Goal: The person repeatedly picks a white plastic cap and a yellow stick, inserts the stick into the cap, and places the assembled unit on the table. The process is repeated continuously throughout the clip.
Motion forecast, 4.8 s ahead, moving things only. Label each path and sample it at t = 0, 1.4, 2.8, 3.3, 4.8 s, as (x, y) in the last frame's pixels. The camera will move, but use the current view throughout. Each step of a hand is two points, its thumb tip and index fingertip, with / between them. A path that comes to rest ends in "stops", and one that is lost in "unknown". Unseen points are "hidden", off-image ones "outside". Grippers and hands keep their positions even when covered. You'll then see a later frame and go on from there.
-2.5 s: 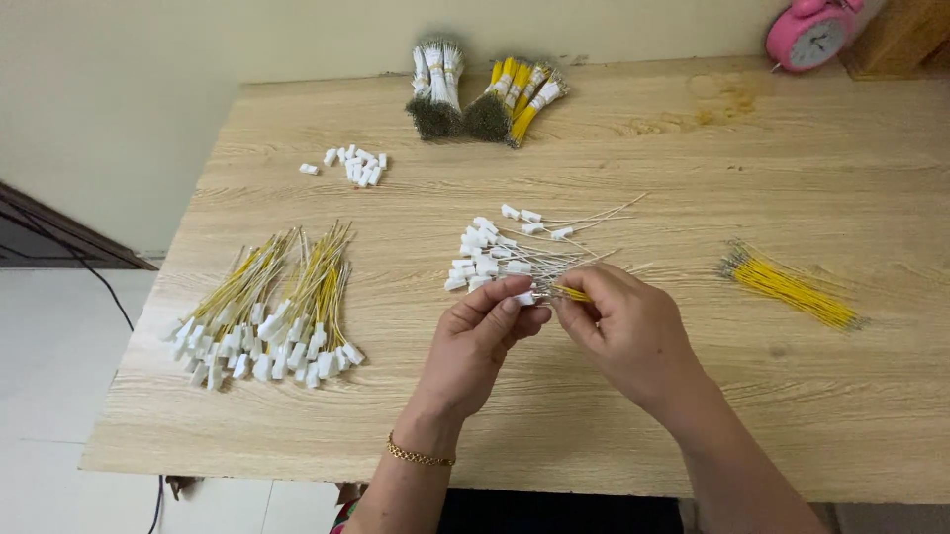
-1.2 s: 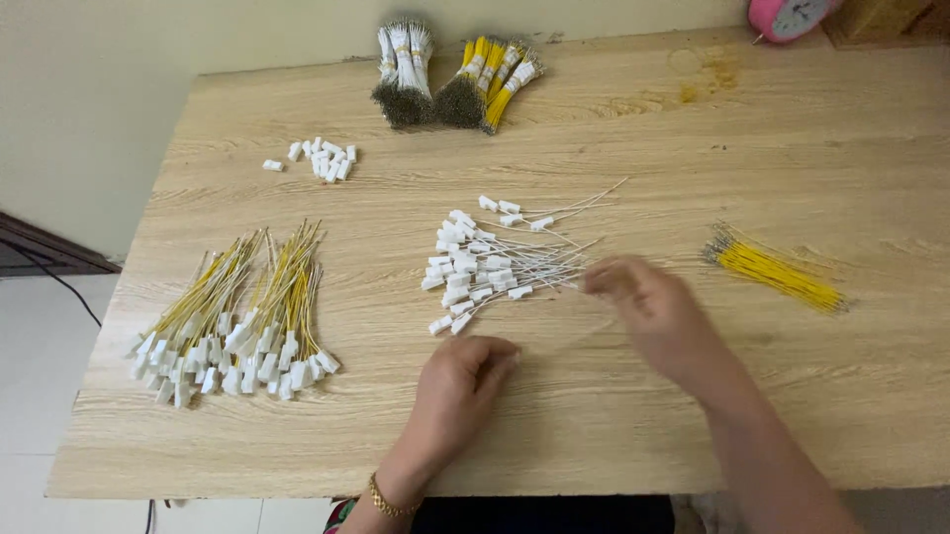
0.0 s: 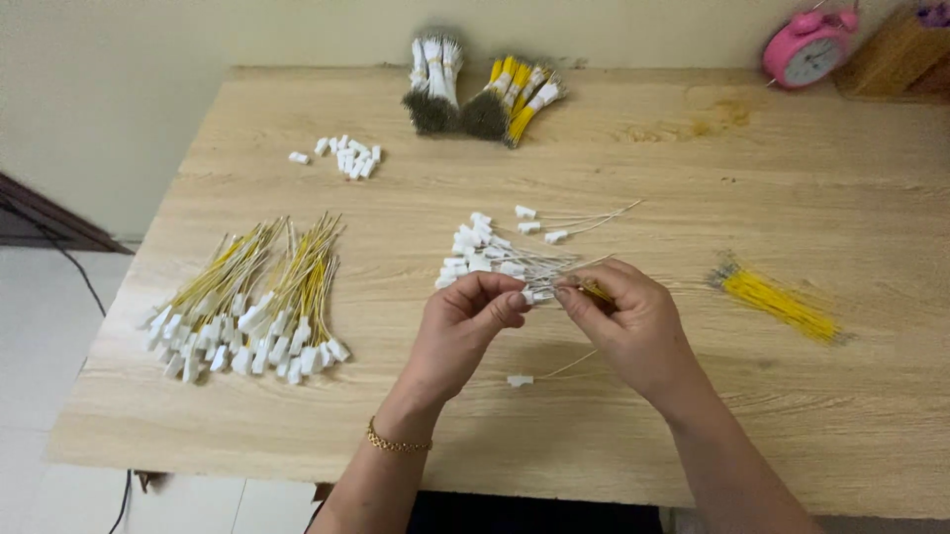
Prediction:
small bunch of yellow wires: (597, 292) (563, 305) (605, 285) (597, 303) (563, 313)
white cap with wire: (534, 295) (527, 305) (514, 365) stops
white cap with wire: hidden hidden (532, 286) (526, 299) (542, 317)
left hand: (516, 295)/(524, 286) (508, 300)/(520, 301) (538, 294)/(541, 281) (527, 303)/(536, 289) (532, 319)/(540, 314)
right hand: (561, 295)/(557, 290) (543, 312)/(548, 309) (576, 299)/(576, 296) (571, 308)/(578, 295) (551, 319)/(560, 326)

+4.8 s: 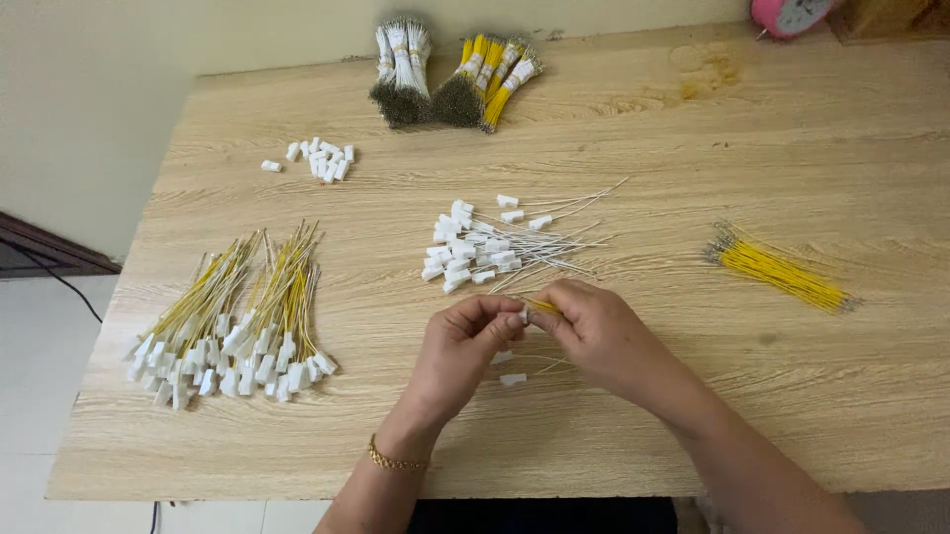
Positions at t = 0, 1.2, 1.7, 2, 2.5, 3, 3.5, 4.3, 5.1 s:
small bunch of yellow wires: (546, 309) (620, 255) (554, 285) (557, 288) (553, 288) (550, 282) (636, 201) (610, 229) (556, 287)
white cap with wire: (524, 314) (489, 359) stops
white cap with wire: (540, 223) hidden (499, 288) (501, 290) (520, 292) (523, 291) (511, 313) (493, 346) (493, 346)
white cap with wire: (508, 200) (508, 200) (508, 200) (508, 200) (508, 200) (508, 200) (508, 200) (495, 197) (511, 299)
left hand: (514, 318)/(523, 311) (546, 231)/(535, 219) (487, 289)/(494, 277) (485, 291)/(494, 279) (506, 294)/(513, 283) (512, 292)/(518, 284) (501, 328)/(494, 321) (499, 206)/(499, 192) (507, 291)/(518, 298)
right hand: (534, 316)/(545, 322) (593, 263)/(589, 263) (540, 306)/(546, 298) (539, 307)/(545, 299) (538, 305)/(547, 302) (532, 295)/(541, 294) (628, 212)/(614, 217) (579, 242)/(578, 245) (529, 302)/(530, 295)

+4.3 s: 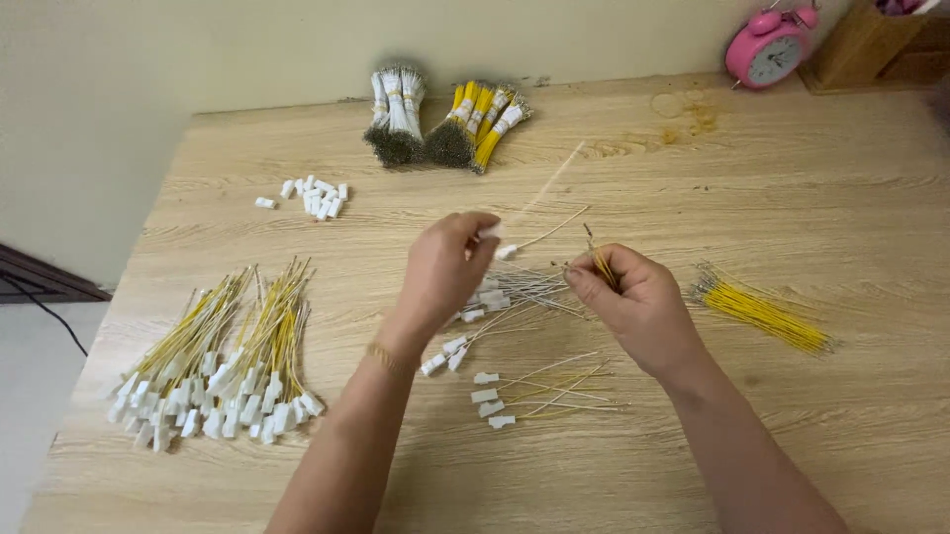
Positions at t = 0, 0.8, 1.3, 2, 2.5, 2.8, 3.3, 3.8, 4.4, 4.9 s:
small bunch of yellow wires: (603, 266) (549, 323) (556, 327) (546, 324) (579, 283) (596, 261) (575, 284) (548, 313) (562, 317) (553, 323)
white cap with wire: (506, 252) (506, 252) (506, 252) (506, 252) (506, 252) (506, 252) (500, 241) (509, 312) (498, 326) (502, 331)
white cap with wire: (490, 231) (505, 334) (497, 328) (507, 332) (499, 361) (494, 377) stops
left hand: (494, 240)/(494, 226) (501, 326)/(511, 333) (484, 323)/(504, 319) (494, 331)/(509, 323) (506, 344)/(514, 335) (512, 320)/(506, 310) (505, 240)/(497, 236) (509, 309)/(518, 311) (489, 316)/(505, 315) (489, 319)/(505, 317)
right hand: (572, 278)/(571, 280) (522, 337)/(523, 330) (534, 336)/(534, 330) (527, 335)/(525, 330) (539, 321)/(527, 321) (591, 275)/(586, 277) (572, 296)/(567, 295) (532, 320)/(536, 318) (532, 329)/(534, 326) (533, 336)/(536, 330)

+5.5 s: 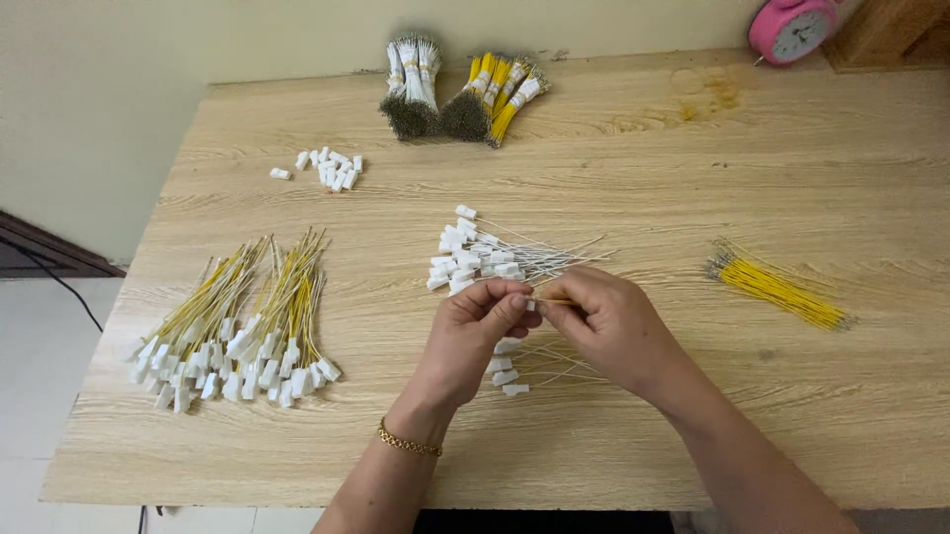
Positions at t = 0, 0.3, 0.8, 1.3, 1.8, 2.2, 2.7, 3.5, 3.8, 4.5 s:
small bunch of yellow wires: (558, 303) (540, 315) (563, 292) (590, 266) (560, 296) (580, 293) (583, 293) (559, 300) (558, 310) (562, 261)
white cap with wire: (530, 304) (508, 327) (500, 344) (500, 344) hidden hidden hidden hidden hidden hidden
white cap with wire: (466, 212) (466, 212) (481, 235) (498, 261) (517, 291) (513, 297) (511, 301) (519, 302) (516, 317) (501, 351)
left hand: (518, 299)/(527, 294) (496, 293)/(497, 279) (463, 217)/(459, 212) (483, 226)/(485, 217) (509, 291)/(515, 285) (500, 294)/(515, 283) (491, 293)/(508, 285) (503, 295)/(516, 289) (498, 308)/(513, 304) (460, 238)/(455, 228)
right hand: (539, 307)/(547, 311) (536, 327)/(541, 333) (553, 279)/(552, 275) (556, 278)/(551, 275) (536, 305)/(537, 298) (548, 303)/(551, 295) (548, 301)/(552, 294) (539, 303)/(543, 305) (533, 316)/(540, 324) (552, 270)/(560, 264)

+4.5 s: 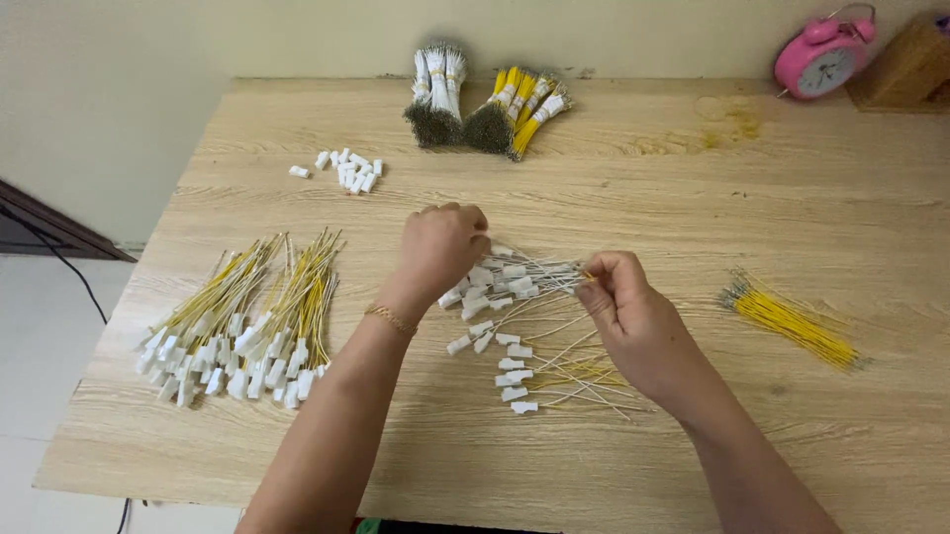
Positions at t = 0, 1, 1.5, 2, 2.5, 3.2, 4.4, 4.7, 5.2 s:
small bunch of yellow wires: (589, 277) (580, 276) (567, 288) (554, 289) (553, 291) hidden hidden hidden hidden
white cap with wire: hidden (513, 277) (529, 288) (500, 289) (506, 292) (543, 343) hidden hidden hidden
pile of white capped wires: (497, 280) (497, 280) (497, 280) (497, 280) (497, 280) (497, 280) (501, 258) (461, 221) (461, 221)
left hand: (482, 245)/(477, 234) (517, 272)/(506, 261) (520, 291)/(521, 286) (476, 279)/(495, 274) (485, 285)/(498, 281) (513, 323)/(513, 300) (539, 266)/(537, 254) (504, 252)/(494, 244) (486, 263)/(476, 258)
right hand: (580, 287)/(586, 281) (555, 283)/(556, 273) (543, 294)/(542, 285) (532, 294)/(533, 291) (530, 294)/(534, 294) (576, 339)/(567, 343) (555, 340)/(560, 343) (559, 369)/(564, 360) (555, 389)/(560, 380)

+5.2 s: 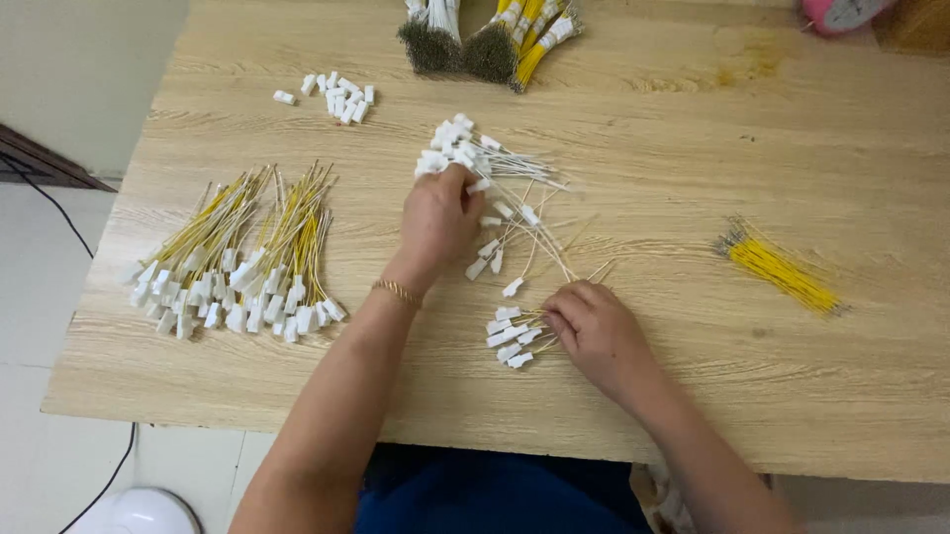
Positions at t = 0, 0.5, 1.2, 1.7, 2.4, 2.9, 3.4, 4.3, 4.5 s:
white cap with wire: hidden hidden (537, 297) (518, 282) (508, 261) (505, 259) (511, 266) (505, 244) (512, 229)
left hand: (480, 191)/(469, 185) (520, 181)/(507, 172) (527, 316)/(537, 294) (507, 291)/(520, 275) (483, 249)/(510, 255) (480, 247)/(507, 248) (489, 254)/(512, 257) (482, 232)/(505, 234) (491, 215)/(513, 223)
right hand: (545, 319)/(550, 311) (547, 281)/(549, 270) (583, 232)/(599, 236) (558, 178)/(559, 177) (537, 266)/(539, 258) (536, 267)/(540, 267) (532, 268)/(540, 269) (529, 246)/(538, 246) (532, 234)/(540, 231)

